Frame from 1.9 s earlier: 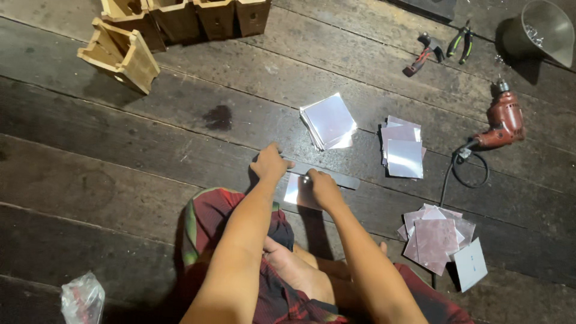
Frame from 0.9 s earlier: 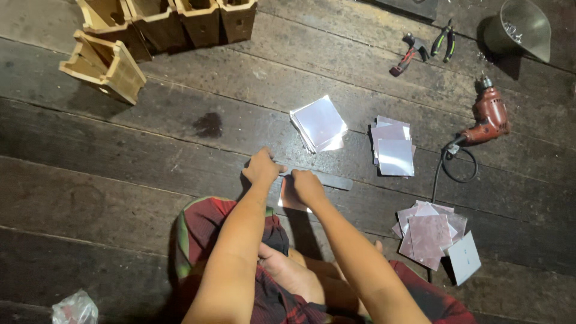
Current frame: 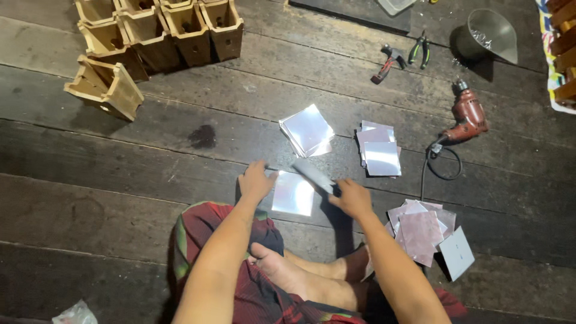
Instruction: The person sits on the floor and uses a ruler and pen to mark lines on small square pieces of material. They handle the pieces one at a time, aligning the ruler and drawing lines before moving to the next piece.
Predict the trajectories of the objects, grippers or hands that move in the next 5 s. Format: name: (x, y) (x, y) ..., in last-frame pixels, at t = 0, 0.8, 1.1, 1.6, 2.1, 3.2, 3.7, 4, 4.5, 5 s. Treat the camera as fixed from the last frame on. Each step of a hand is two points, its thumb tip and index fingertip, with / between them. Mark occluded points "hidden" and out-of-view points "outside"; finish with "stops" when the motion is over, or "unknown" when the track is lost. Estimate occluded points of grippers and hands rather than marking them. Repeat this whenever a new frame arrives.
steel ruler: (318, 177) (353, 186) (340, 186) (329, 182) (308, 185) stops
blue and black pen: (337, 190) (366, 206) (356, 205) (346, 197) (319, 191) (320, 181) (292, 183) (290, 182) (286, 180) (303, 184)
left hand: (276, 173)/(268, 167) (302, 223)/(297, 191) (312, 215)/(298, 183) (306, 214)/(294, 181) (304, 213)/(286, 179) (281, 179)/(278, 168) (278, 173)/(275, 167) stops
right hand: (329, 197)/(338, 185) (352, 208)/(364, 204) (343, 207)/(353, 202) (334, 202)/(345, 193) (316, 196)/(315, 187) (316, 191)/(314, 186) (297, 184)/(294, 187) (297, 183)/(293, 186) (294, 180)/(292, 186) (303, 188)/(307, 187)

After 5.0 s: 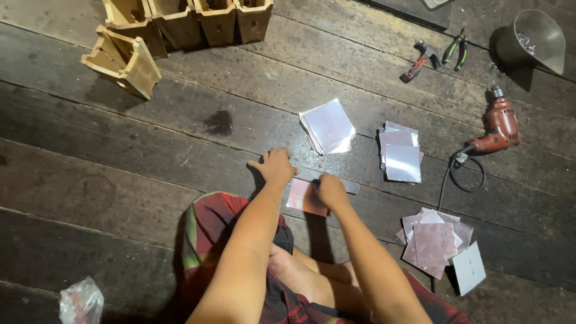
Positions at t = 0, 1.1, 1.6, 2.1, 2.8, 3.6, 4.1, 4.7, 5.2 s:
steel ruler: (322, 180) (323, 180) (367, 195) (377, 209) stops
blue and black pen: (317, 182) (342, 186) (374, 215) (385, 234) (386, 228) (392, 228) (392, 228) (392, 229) (398, 228)
shiny pinkish square sheet: (309, 193) (309, 193) (311, 190) (307, 187) (312, 188) (296, 186) (297, 190) (302, 189) (309, 187)
left hand: (292, 168)/(290, 159) (300, 175)/(289, 158) (319, 210)/(307, 169) (312, 209)/(292, 171) (333, 219)/(304, 176) (302, 212)/(279, 171) (300, 214)/(281, 183) (332, 223)/(306, 179) (337, 223)/(314, 181)
right hand: (316, 186)/(321, 186) (340, 195)/(344, 183) (368, 219)/(377, 212) (379, 231)/(387, 223) (381, 225)/(389, 217) (383, 226)/(392, 218) (383, 227)/(392, 219) (384, 227)/(392, 219) (389, 226)/(399, 219)

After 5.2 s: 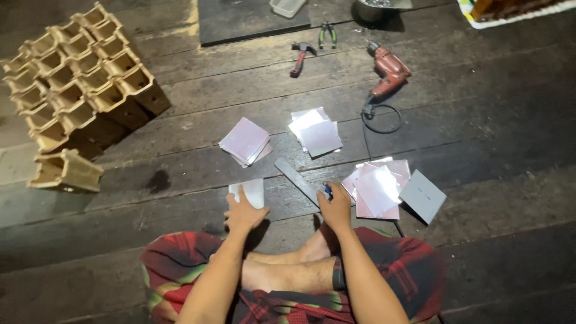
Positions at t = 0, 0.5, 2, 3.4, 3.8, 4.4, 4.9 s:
steel ruler: (298, 182) (302, 180) (293, 177) (263, 183) (247, 188) (241, 180) (237, 182)
blue and black pen: (328, 191) (408, 194) (325, 197) (307, 195) (279, 191) (270, 179) (255, 194)
shiny pinkish square sheet: (247, 195) (345, 168) (376, 185) stops
shiny pinkish square sheet: (245, 140) (245, 140) (235, 129) (247, 198) stops
left hand: (269, 211)/(240, 187) (369, 196)/(347, 167) (228, 128)/(225, 130) (248, 202)/(238, 188) (246, 205)/(231, 188) (245, 197)/(232, 189) (229, 190)/(226, 184)
right hand: (319, 193)/(325, 183) (398, 188)/(409, 183) (319, 205)/(324, 192) (298, 201)/(303, 190) (283, 196)/(273, 186) (268, 187)/(264, 180) (267, 198)/(251, 189)

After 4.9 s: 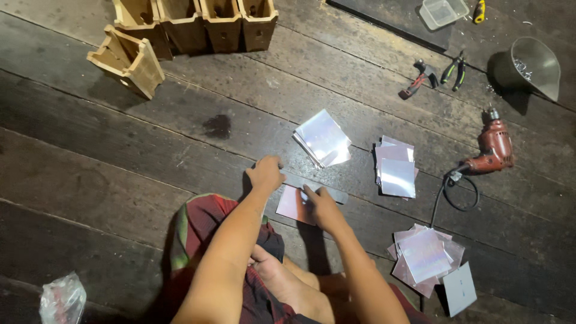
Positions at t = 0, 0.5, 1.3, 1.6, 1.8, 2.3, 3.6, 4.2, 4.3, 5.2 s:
steel ruler: (312, 187) (311, 186) (313, 187) (311, 186) (314, 186) (324, 197) (331, 187) (304, 185) (304, 185) (298, 184)
blue and black pen: (305, 195) (305, 190) (299, 187) (314, 195) (338, 202) (345, 209) (348, 210) (318, 198) (318, 195) (320, 188)
left hand: (283, 177)/(281, 168) (279, 173)/(281, 168) (278, 172)/(280, 168) (278, 172)/(280, 168) (278, 172)/(280, 169) (293, 189)/(291, 164) (294, 215)/(292, 183) (284, 215)/(284, 190) (284, 214)/(283, 187) (288, 213)/(286, 172)
right hand: (315, 205)/(303, 187) (310, 191)/(306, 193) (297, 193)/(300, 190) (316, 201)/(319, 197) (340, 206)/(342, 204) (339, 216)/(347, 204) (340, 211)/(345, 202) (316, 208)/(311, 194) (313, 209)/(311, 191) (304, 203)/(310, 180)

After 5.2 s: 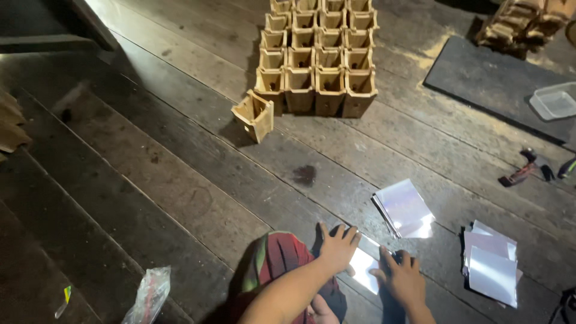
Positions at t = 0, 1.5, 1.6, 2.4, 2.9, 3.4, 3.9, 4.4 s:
steel ruler: (369, 248) (374, 244) (375, 245) (379, 253) (380, 252) (379, 251) (373, 248) (436, 275)
blue and black pen: (392, 258) (395, 256) (388, 255) (367, 248) (359, 242) (398, 272) (390, 257) (446, 302)
left hand: (354, 275)/(359, 232) (352, 228)/(351, 226) (349, 224)/(351, 223) (352, 232)/(350, 219) (351, 228)/(350, 218) (353, 230)/(351, 219) (353, 230)/(351, 220) (352, 285)/(359, 257)
right hand: (372, 270)/(382, 248) (389, 270)/(386, 240) (386, 266)/(393, 248) (372, 254)/(368, 255) (359, 253)/(359, 249) (404, 281)/(402, 277) (394, 263)/(392, 254) (431, 296)/(445, 300)

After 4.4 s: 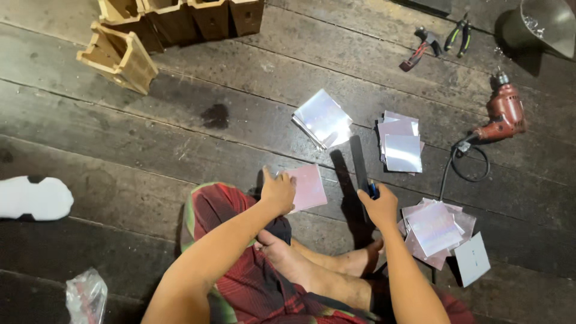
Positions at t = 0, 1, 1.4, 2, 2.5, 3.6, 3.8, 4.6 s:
steel ruler: (361, 171) (337, 172) (323, 182) (318, 173) stops
blue and black pen: (373, 190) (354, 189) (340, 192) (329, 178) (327, 180) (312, 176) (300, 173) (305, 172)
left hand: (293, 206)/(293, 180) (298, 203)/(300, 175) (294, 201)/(291, 169) (293, 201)/(288, 164) (292, 199)/(287, 164) (284, 162)/(283, 158) stops
right hand: (360, 189)/(372, 189) (342, 192)/(354, 186) (336, 198)/(342, 186) (327, 185)/(329, 176) (324, 182)/(331, 181) (317, 181)/(315, 171) (305, 174)/(303, 176) (313, 171)/(311, 175)

